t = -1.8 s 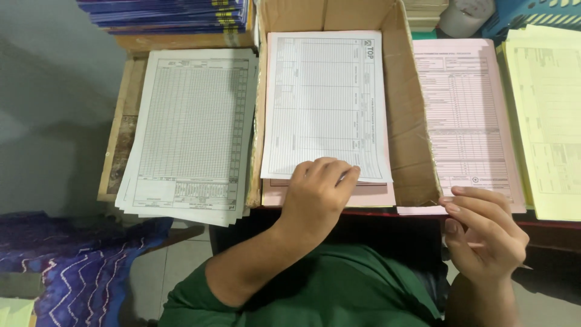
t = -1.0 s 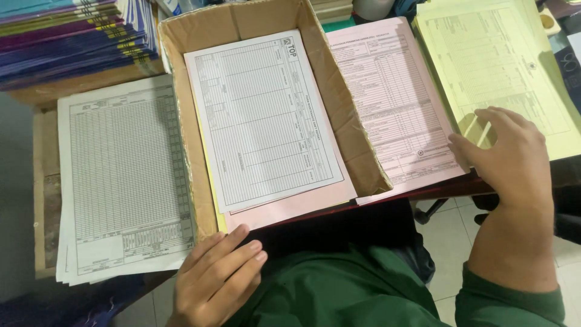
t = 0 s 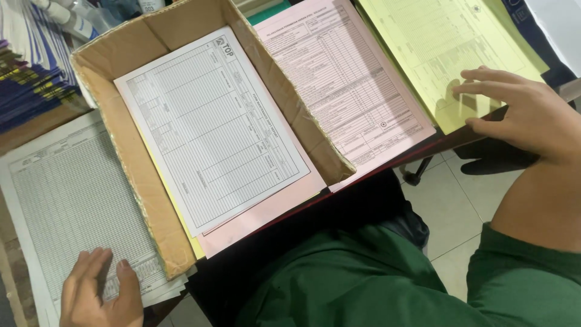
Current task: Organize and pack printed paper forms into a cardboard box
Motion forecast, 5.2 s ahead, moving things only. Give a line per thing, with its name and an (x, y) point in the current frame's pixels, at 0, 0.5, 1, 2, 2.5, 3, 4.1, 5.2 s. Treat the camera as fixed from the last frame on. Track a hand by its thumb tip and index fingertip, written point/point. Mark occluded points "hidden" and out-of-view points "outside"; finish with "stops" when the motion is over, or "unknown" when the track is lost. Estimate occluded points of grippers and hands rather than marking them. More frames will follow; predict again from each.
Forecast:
yellow form with emblem: (447, 47) (450, 50) (451, 47) (225, 139) (178, 182) (193, 158) (211, 150) (211, 150)
left hand: (122, 265)/(108, 253) (124, 261)/(110, 250) (123, 262)/(110, 251) (113, 266)/(103, 258) (112, 269)/(101, 261) (118, 266)/(104, 258) (229, 269)/(147, 239) (220, 273)/(163, 243)
right hand: (469, 121)/(453, 89) (467, 127)/(458, 99) (487, 105)/(473, 88) (282, 223)/(259, 211) (228, 262)/(215, 253) (241, 250)/(216, 235) (343, 190)/(330, 121) (379, 169)/(364, 157)

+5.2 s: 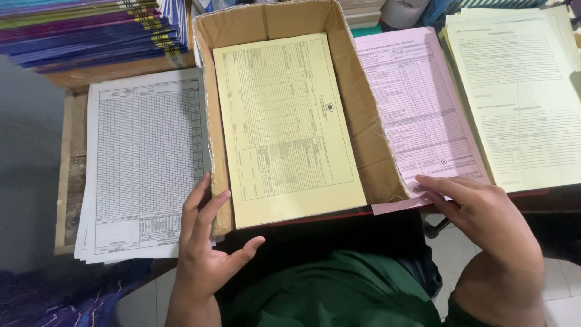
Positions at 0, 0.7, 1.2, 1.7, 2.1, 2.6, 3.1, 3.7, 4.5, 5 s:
pink checklist form: (418, 114) (430, 137) (433, 113) (313, 127) (253, 137) (255, 138) (252, 144) (232, 87) stops
white grid form: (147, 165) (147, 165) (147, 165) (147, 165) (152, 169) (150, 170) (144, 167) (229, 156) (317, 184) (292, 157)
left hand: (261, 241)/(226, 195) (185, 232)/(138, 198) (172, 225)/(153, 208) (179, 260)/(169, 229) (178, 269)/(170, 241) (158, 257)/(149, 247) (135, 247)/(115, 246) (288, 326)/(290, 256) (212, 250)/(225, 223) (247, 231)/(250, 222)
right hand: (431, 199)/(420, 183) (458, 168)/(464, 155) (482, 156)/(481, 150) (322, 212)/(304, 201) (294, 217)/(269, 204) (284, 217)/(265, 205) (282, 228)/(268, 206) (294, 264)/(292, 206) (429, 158)/(431, 100) (377, 226)/(412, 147)

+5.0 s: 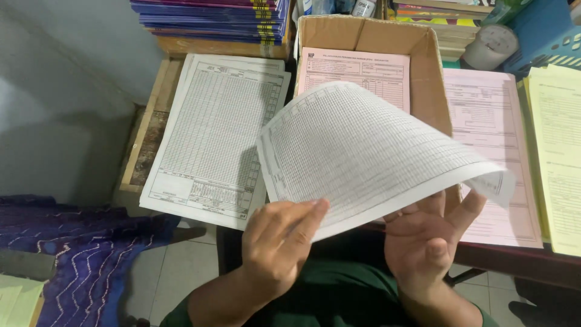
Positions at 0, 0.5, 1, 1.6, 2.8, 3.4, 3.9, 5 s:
white grid form: (363, 159) (375, 194) (359, 167) (358, 180) (345, 137) stops
yellow two-section form: (558, 159) (558, 159) (558, 159) (558, 159) (558, 159) (558, 159) outside outside
left hand: (308, 214)/(320, 205) (391, 280)/(408, 273) (365, 238)/(375, 236) (382, 260)/(382, 260) (289, 238)/(267, 155) (316, 220)/(298, 179) (295, 226)/(274, 183) (244, 209)/(229, 174)
right hand: (441, 241)/(487, 179) (409, 209)/(503, 169) (408, 184)/(446, 129) (422, 204)/(439, 171) (433, 239)/(464, 194) (551, 220)/(578, 205) outside (579, 229)/outside

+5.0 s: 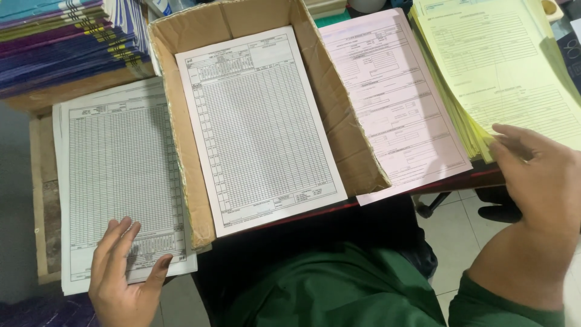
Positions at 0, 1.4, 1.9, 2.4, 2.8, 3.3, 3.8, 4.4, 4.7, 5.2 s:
yellow two-section form: (497, 73) hidden (305, 125) (253, 134) (260, 131) stops
pink sectioned form: (392, 104) (392, 104) (392, 104) (392, 104) (392, 104) (392, 104) (396, 104) (394, 105) (413, 127) (274, 116)
left hand: (170, 256)/(138, 227) (143, 266)/(144, 263) (164, 274)/(151, 248) (164, 277)/(154, 254) (168, 275)/(157, 250) (169, 273)/(161, 250) (165, 271)/(162, 257) (161, 269)/(159, 257) (152, 264)/(151, 281) (155, 257)/(140, 273)

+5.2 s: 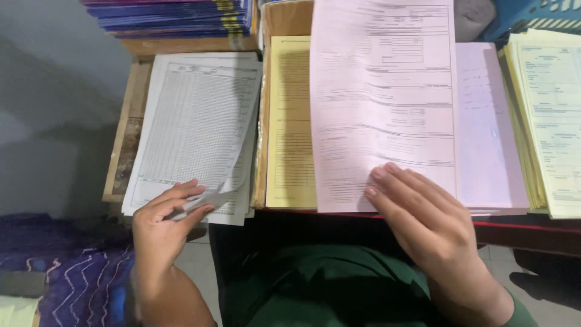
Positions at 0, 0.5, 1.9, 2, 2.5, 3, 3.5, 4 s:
pink sectioned form: (383, 104) (316, 125) (306, 98) (306, 98) (306, 98) hidden hidden hidden
white grid form: (198, 134) (198, 134) (346, 183) (361, 166) (339, 125) (325, 126) (331, 121) (331, 121)
left hand: (212, 207)/(197, 217) (186, 205)/(176, 209) (306, 275)/(296, 228) (305, 270)/(289, 230) (324, 238)/(335, 238) (322, 212)/(325, 200) (275, 218)/(230, 167) (294, 200)/(245, 162)
right hand: (379, 205)/(368, 191) (319, 220)/(307, 199) (439, 153)/(456, 92) (432, 119)/(422, 67) (337, 42)/(316, 18) (427, 170)/(423, 120) (414, 210)/(448, 165) (446, 205)/(464, 155)

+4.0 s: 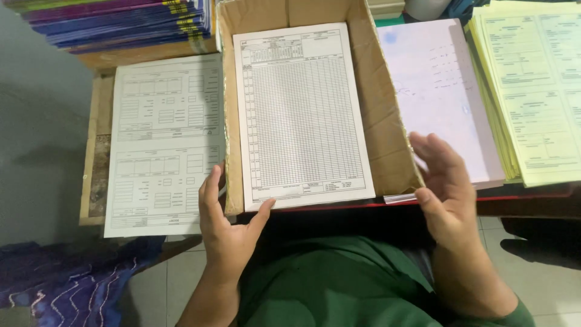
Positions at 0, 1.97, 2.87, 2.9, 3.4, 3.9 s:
yellow four-panel form: (536, 93) (537, 98) (301, 117) stops
left hand: (274, 202)/(216, 171) (205, 230)/(189, 190) (215, 217)/(190, 184) stops
right hand: (423, 190)/(436, 138) (549, 202)/(562, 185) (267, 250)/(235, 212) (273, 252)/(239, 216) (356, 225)/(353, 209) (437, 197)/(426, 184)

